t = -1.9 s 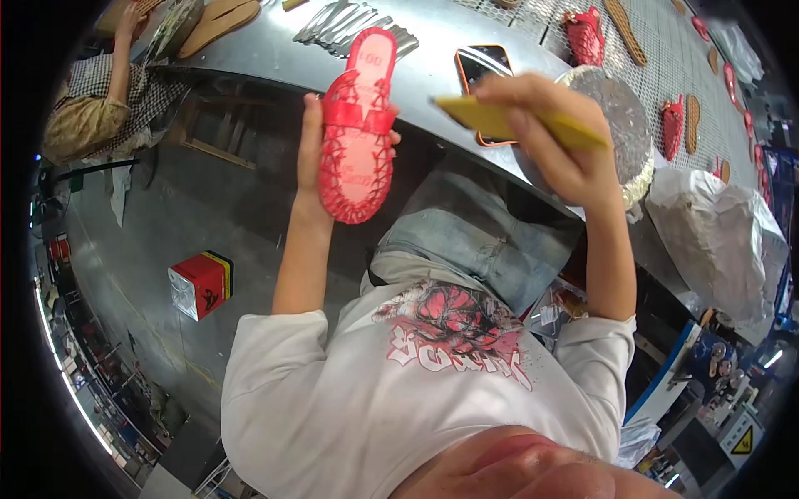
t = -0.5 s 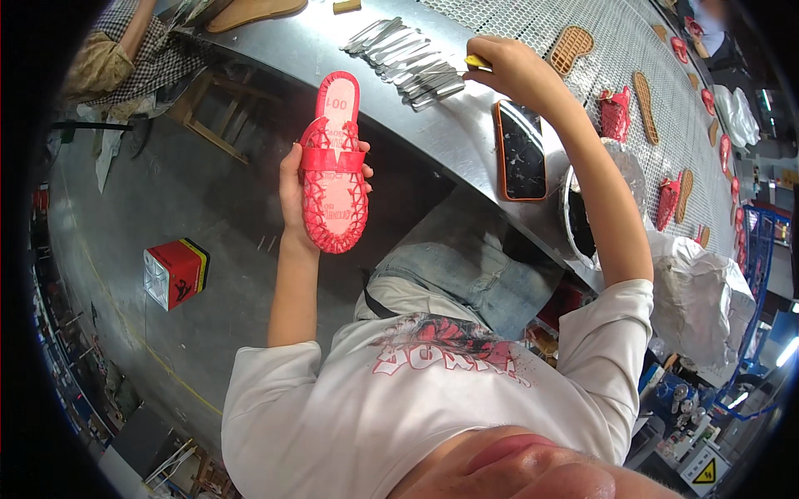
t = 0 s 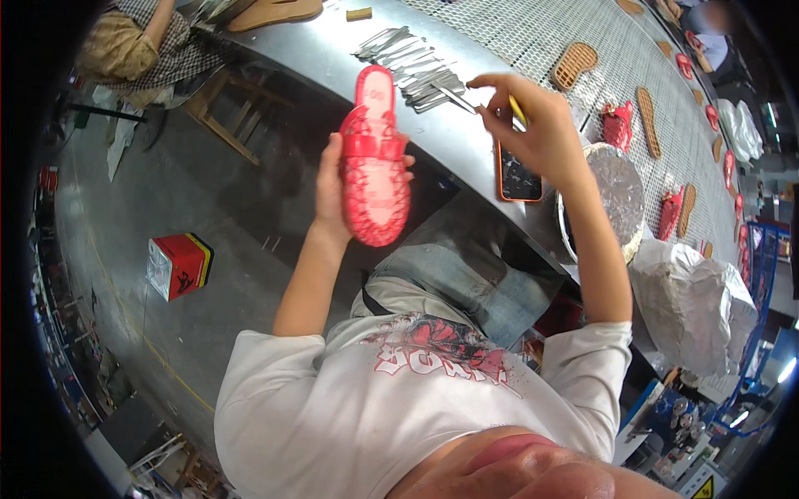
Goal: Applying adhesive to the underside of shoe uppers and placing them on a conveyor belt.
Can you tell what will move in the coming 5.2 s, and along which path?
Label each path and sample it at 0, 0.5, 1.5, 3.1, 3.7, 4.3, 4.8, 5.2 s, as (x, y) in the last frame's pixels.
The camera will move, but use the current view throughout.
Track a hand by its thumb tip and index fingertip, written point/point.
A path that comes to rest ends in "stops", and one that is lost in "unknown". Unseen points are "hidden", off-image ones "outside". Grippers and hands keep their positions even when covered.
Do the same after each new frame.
red woven sandal upper: (375, 158) (457, 166) (508, 110) (595, 105) stops
red woven sandal upper: hidden hidden outside (551, 151) (593, 238) (477, 131) (442, 105) (440, 106)
yellow glue brush: (517, 111) (507, 205) (531, 327) (534, 229) (517, 287) (558, 321) (577, 231) (592, 223)
thin metal shank strip: (457, 99) (476, 125) (520, 84) (637, 91) (637, 91) (637, 91) hidden hidden
left hand: (331, 131)/(392, 127) (407, 136)/(459, 136) (480, 84)/(494, 94) (506, 190)/(499, 186) (534, 294)/(548, 209) (462, 110)/(507, 111) (425, 82)/(464, 88) (416, 87)/(466, 90)
right hand: (484, 112)/(477, 88) (492, 186)/(494, 167) (504, 307)/(519, 312) (518, 216)/(538, 176) (538, 280)/(536, 209) (606, 291)/(565, 287) (577, 232)/(582, 224) (607, 216)/(592, 220)

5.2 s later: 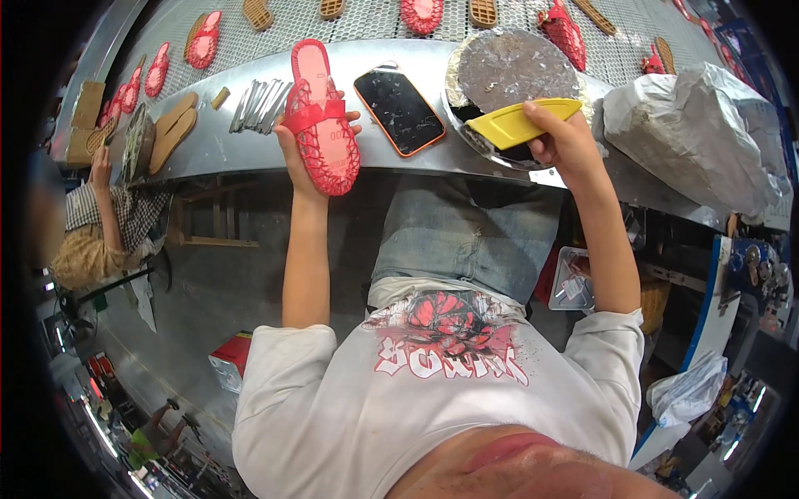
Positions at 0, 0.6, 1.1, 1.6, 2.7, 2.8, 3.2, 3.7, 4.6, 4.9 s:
red woven sandal upper: (320, 119) (360, 175) (358, 189) (373, 203) (287, 211) (280, 212) (270, 213) (283, 186) (348, 186) (344, 156)
yellow glue brush: (522, 122) (439, 231) (467, 141) (483, 126) (370, 53) (332, 74) (334, 83) (379, 158) (432, 182) (511, 232)
thin metal shank strip: hidden hidden hidden hidden (309, 109) (309, 109) (312, 95) (306, 134) (358, 131) (368, 102)
left hand: (272, 127)/(328, 91) (335, 124)/(392, 120) (337, 131)/(384, 130) (365, 142)/(407, 150) (284, 191)/(349, 174) (273, 199)/(342, 174) (266, 213)/(308, 184) (291, 178)/(340, 147) (314, 172)/(357, 150) (309, 159)/(343, 144)
right hand: (530, 105)/(522, 119) (436, 222)/(419, 194) (460, 174)/(446, 159) (471, 145)/(461, 126) (350, 73)/(338, 66) (341, 80)/(331, 78) (342, 96)/(345, 87) (354, 154)/(351, 142) (404, 183)/(387, 159) (479, 223)/(476, 216)

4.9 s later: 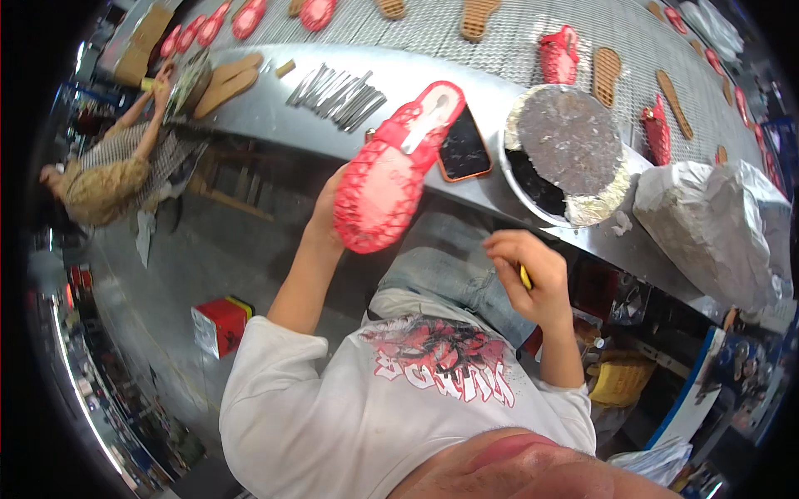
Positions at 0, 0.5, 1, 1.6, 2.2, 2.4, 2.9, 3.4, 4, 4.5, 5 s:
red woven sandal upper: (397, 168) (455, 9) (464, 27) stops
red woven sandal upper: (317, 11) (317, 11) (322, 4) outside (507, 181) (459, 195) (393, 122) (384, 119) (432, 191) (432, 198) (427, 194)
yellow glue brush: (526, 277) (546, 347) (547, 351) (532, 285) (493, 246) (474, 244) (587, 215) (564, 180) (497, 224) (530, 206) (511, 220)
thin metal shank strip: (427, 122) outside (471, 5) (471, 5) (471, 5) hidden hidden hidden hidden hidden hidden
left hand: (353, 159)/(389, 153) (428, 3)/(439, 6) outside (339, 36)/(332, 39) (467, 271)/(459, 179) (455, 239)/(458, 158) (345, 108)/(396, 95) (337, 107)/(394, 94) (411, 138)/(457, 149) (413, 134)/(450, 149) (412, 142)/(452, 156)
right hand: (498, 262)/(497, 255) (536, 335)/(533, 337) (536, 339)/(529, 348) (495, 272)/(493, 254) (483, 226)/(481, 169) (442, 251)/(460, 188) (592, 213)/(580, 209) (567, 169)/(563, 176) (485, 234)/(480, 212) (513, 221)/(506, 203) (498, 238)/(491, 224)

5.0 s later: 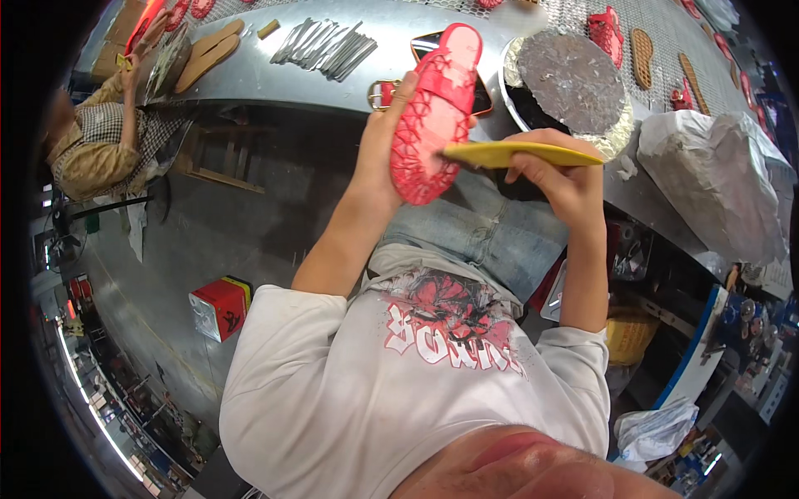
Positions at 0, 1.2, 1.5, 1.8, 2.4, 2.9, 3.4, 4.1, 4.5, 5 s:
red woven sandal upper: (434, 115) (305, 144) (295, 149) (310, 113) (406, 99) (435, 105) (445, 106) outside outside outside
yellow glue brush: (521, 153) (372, 20) (378, 26) (444, 30) (514, 114) (505, 119) (506, 126) (544, 255) (540, 283) (555, 304)
thin metal shank strip: hidden hidden hidden (369, 32) (442, 60) (440, 61) (449, 67) outside stops
left hand: (411, 77)/(453, 94) (274, 150)/(328, 128) (269, 154)/(319, 133) (290, 124)/(344, 101) (370, 101)/(430, 88) (388, 100)/(451, 89) (409, 105)/(454, 100) outside outside outside
right hand: (508, 172)/(499, 158) (378, 14)/(367, 13) (385, 22)/(381, 22) (405, 39)/(395, 29) (469, 86)/(473, 74) (462, 118)/(468, 93) (479, 124)/(465, 94) (535, 249)/(525, 240) (526, 276)/(524, 274) (543, 297)/(540, 301)

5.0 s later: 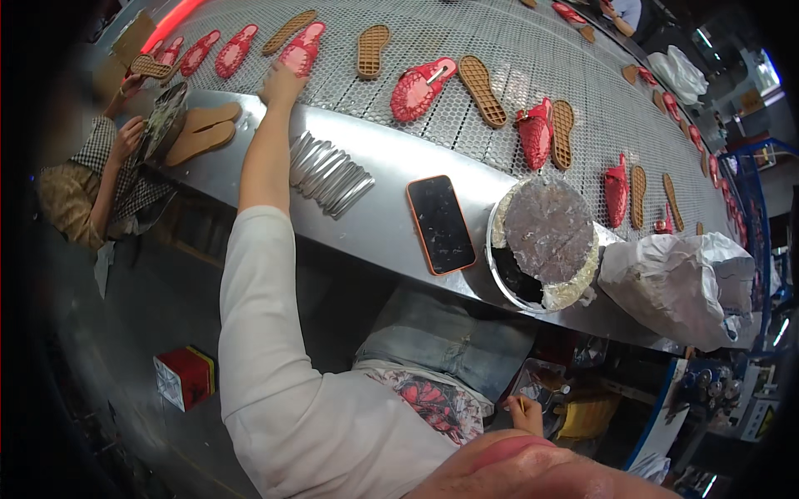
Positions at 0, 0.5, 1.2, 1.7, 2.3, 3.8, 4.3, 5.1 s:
red woven sandal upper: (300, 52) (351, 33) (571, 325) (467, 308) (387, 215) (432, 312) (429, 321) (316, 295)
yellow glue brush: (521, 403) (523, 393) (511, 370) (516, 360) (523, 274) (511, 308) (519, 320) (356, 151)
left hand: (306, 73)/(276, 58) (330, 81)/(312, 60) (501, 371)/(516, 295) (408, 244)/(456, 230) (341, 173)/(383, 171) (407, 229)/(436, 241) (413, 250)/(439, 261) (284, 284)/(322, 270)
right hand: (509, 398)/(507, 401) (500, 379)/(504, 362) (511, 360)/(520, 297) (558, 328)/(507, 321) (521, 277)/(523, 266) (488, 337)/(481, 324) (513, 323)/(505, 301) (360, 149)/(355, 144)

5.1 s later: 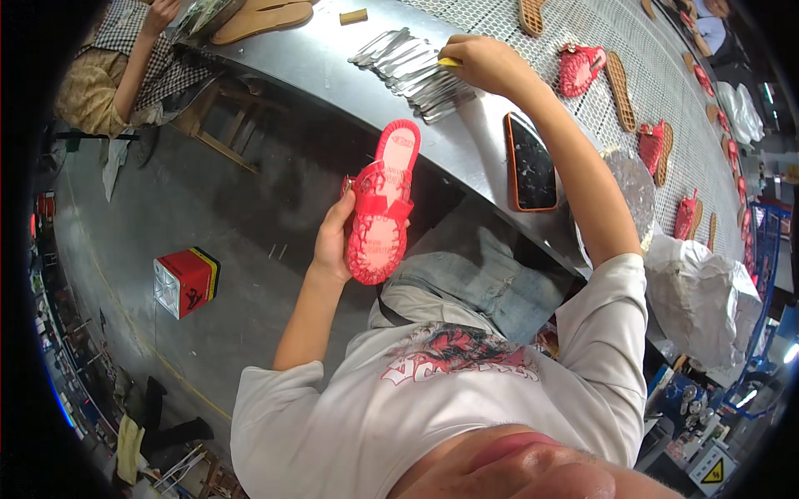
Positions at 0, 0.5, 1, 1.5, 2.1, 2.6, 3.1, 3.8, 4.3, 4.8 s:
red woven sandal upper: (383, 202) (363, 196) (381, 190) (403, 228) (429, 188) outside (566, 41) hidden hidden hidden
yellow glue brush: (449, 62) (452, 57) (516, 232) (451, 267) (456, 260) (478, 340) (491, 317) hidden hidden hidden
thin metal shank strip: hidden hidden (436, 172) (417, 169) (449, 159) hidden hidden hidden hidden hidden
left hand: (343, 184)/(387, 177) (328, 176)/(378, 167) (328, 163)/(393, 150) (357, 183)/(416, 177) (375, 161)/(424, 155) outside/(538, 3) (663, 258)/(659, 268) (570, 335)/(564, 335) (527, 314)/(525, 310) (493, 287)/(495, 281)
right hand: (454, 61)/(449, 55) (457, 69)/(454, 59) (458, 204)/(476, 207) (417, 249)/(430, 225) (464, 247)/(457, 207) (475, 348)/(478, 336) (486, 324)/(486, 322) (486, 310)/(488, 312) (496, 314)/(495, 317) (487, 326)/(486, 329)

